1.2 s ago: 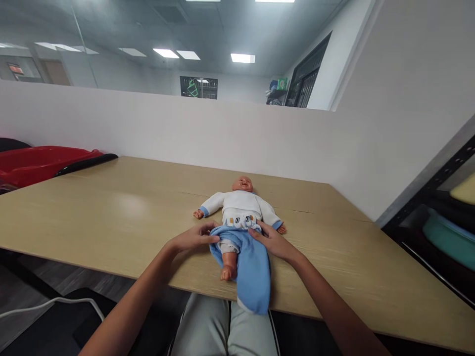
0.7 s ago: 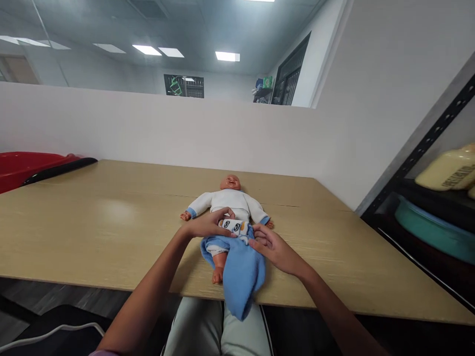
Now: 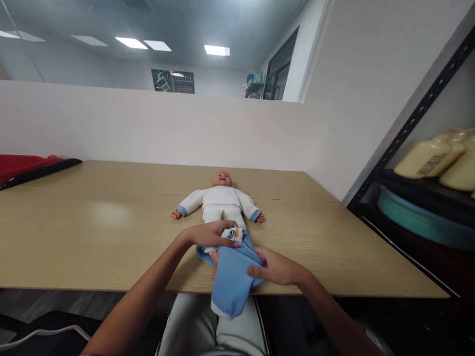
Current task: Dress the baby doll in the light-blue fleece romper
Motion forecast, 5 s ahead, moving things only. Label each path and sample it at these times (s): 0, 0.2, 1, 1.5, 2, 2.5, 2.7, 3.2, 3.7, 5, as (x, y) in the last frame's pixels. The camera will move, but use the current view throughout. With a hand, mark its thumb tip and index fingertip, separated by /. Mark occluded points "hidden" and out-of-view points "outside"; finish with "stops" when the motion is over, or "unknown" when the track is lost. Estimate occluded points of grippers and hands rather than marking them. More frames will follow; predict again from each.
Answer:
light-blue fleece romper: (234, 267) (236, 266) (240, 259) (234, 255) (235, 256) (242, 265) (241, 266) (240, 249) (233, 237) (221, 227)
left hand: (240, 249)/(241, 239) (234, 270)/(237, 262) (243, 258)/(242, 246) (238, 243)/(240, 240) (235, 253)/(238, 251) (235, 260)/(238, 246) (232, 264)/(239, 246) (228, 257)/(239, 237) (230, 250)/(237, 233) (210, 220)/(214, 216)
right hand: (245, 273)/(238, 260) (247, 268)/(238, 253) (247, 243)/(244, 237) (244, 252)/(239, 237) (245, 252)/(245, 242) (242, 265)/(247, 246) (241, 269)/(245, 246) (249, 258)/(243, 240) (244, 247)/(243, 236) (230, 205)/(228, 209)

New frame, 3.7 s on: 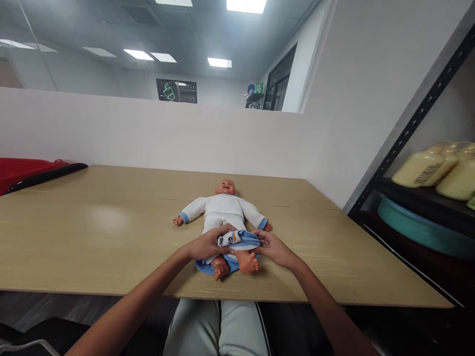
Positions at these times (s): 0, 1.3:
light-blue fleece romper: (237, 242) (225, 232)
left hand: (235, 255)/(241, 239) (215, 225)/(218, 221)
right hand: (249, 252)/(247, 241) (234, 211)/(231, 215)

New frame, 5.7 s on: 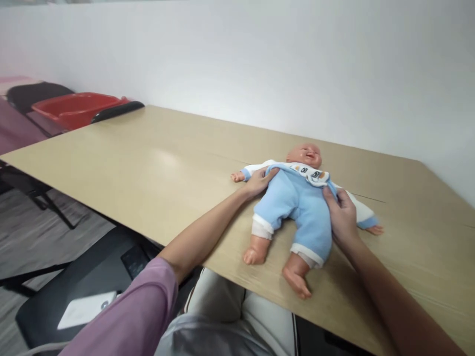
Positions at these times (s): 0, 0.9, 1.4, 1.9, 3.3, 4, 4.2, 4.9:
baby doll in white top: (301, 178) (301, 179) (302, 178) (303, 176) (290, 177) (287, 181) stops
light-blue fleece romper: (297, 200) (293, 201) (297, 200) (302, 198) (291, 198) (287, 202) stops
left hand: (279, 168)/(278, 176) (267, 197)/(269, 189) unknown
right hand: (324, 188)/(324, 195) (318, 216)/(315, 207) unknown

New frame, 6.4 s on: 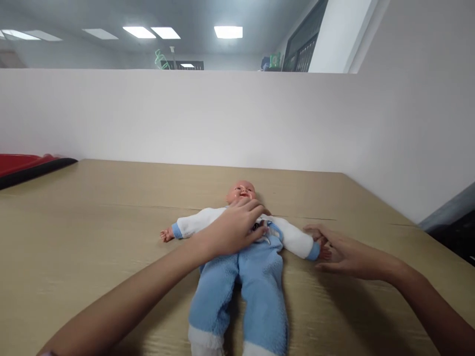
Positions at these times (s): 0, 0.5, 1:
left hand: (268, 228)/(272, 220) (273, 235)/(274, 232) (277, 239)/(277, 235)
right hand: (317, 267)/(301, 234) (304, 260)/(298, 239) (295, 250)/(299, 238)

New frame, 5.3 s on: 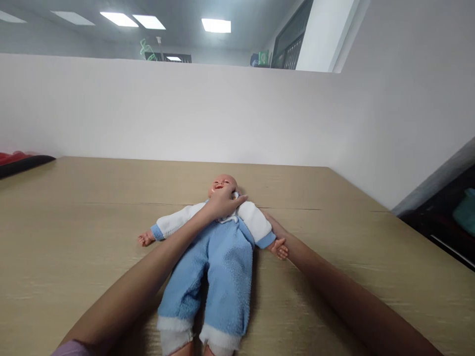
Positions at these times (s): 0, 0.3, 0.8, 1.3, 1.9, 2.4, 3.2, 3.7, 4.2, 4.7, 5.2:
baby doll in white top: (223, 223) (223, 223) (227, 225) (223, 227) (222, 227) (218, 223) (228, 209) (213, 203) (210, 204) (208, 206) (214, 206)
light-blue fleece romper: (216, 253) (218, 251) (219, 254) (217, 256) (216, 255) (211, 252) (213, 246) (196, 238) (191, 236) (190, 239) (194, 241)
left hand: (246, 196)/(240, 199) (242, 192)/(238, 195) (249, 197)/(245, 198) (242, 199)/(240, 198) (240, 200)/(237, 195) (252, 207)/(258, 194) (226, 168)/(230, 172) (208, 167)/(215, 173) (204, 186)/(206, 185) (199, 200)/(196, 203) (205, 208)/(210, 206)

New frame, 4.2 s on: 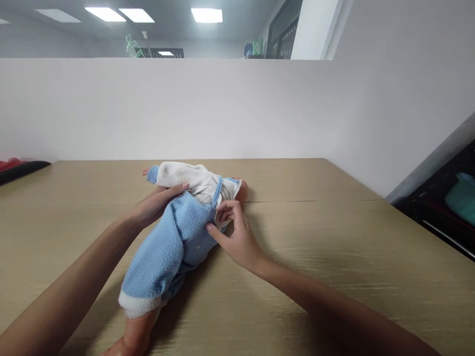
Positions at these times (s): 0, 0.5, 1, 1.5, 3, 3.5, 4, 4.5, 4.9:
light-blue fleece romper: (180, 232) (180, 236) (183, 237) (187, 235) (187, 233) (187, 231) (189, 229) (192, 228) (195, 229)
left hand: (191, 184)/(196, 182) (186, 197)/(185, 201) (191, 205)/(198, 202) (198, 202)/(198, 199) (192, 196)/(198, 193) (186, 191)/(192, 191) (191, 190)/(193, 188) (190, 189)/(183, 206) (199, 191)/(196, 206)
right hand: (210, 227)/(218, 212) (209, 223)/(218, 209) (209, 222)/(218, 224) (214, 211)/(213, 201) (207, 254)/(216, 225) (218, 234)/(223, 231) (223, 227)/(231, 219) (220, 238)/(222, 238) (215, 239)/(214, 235)

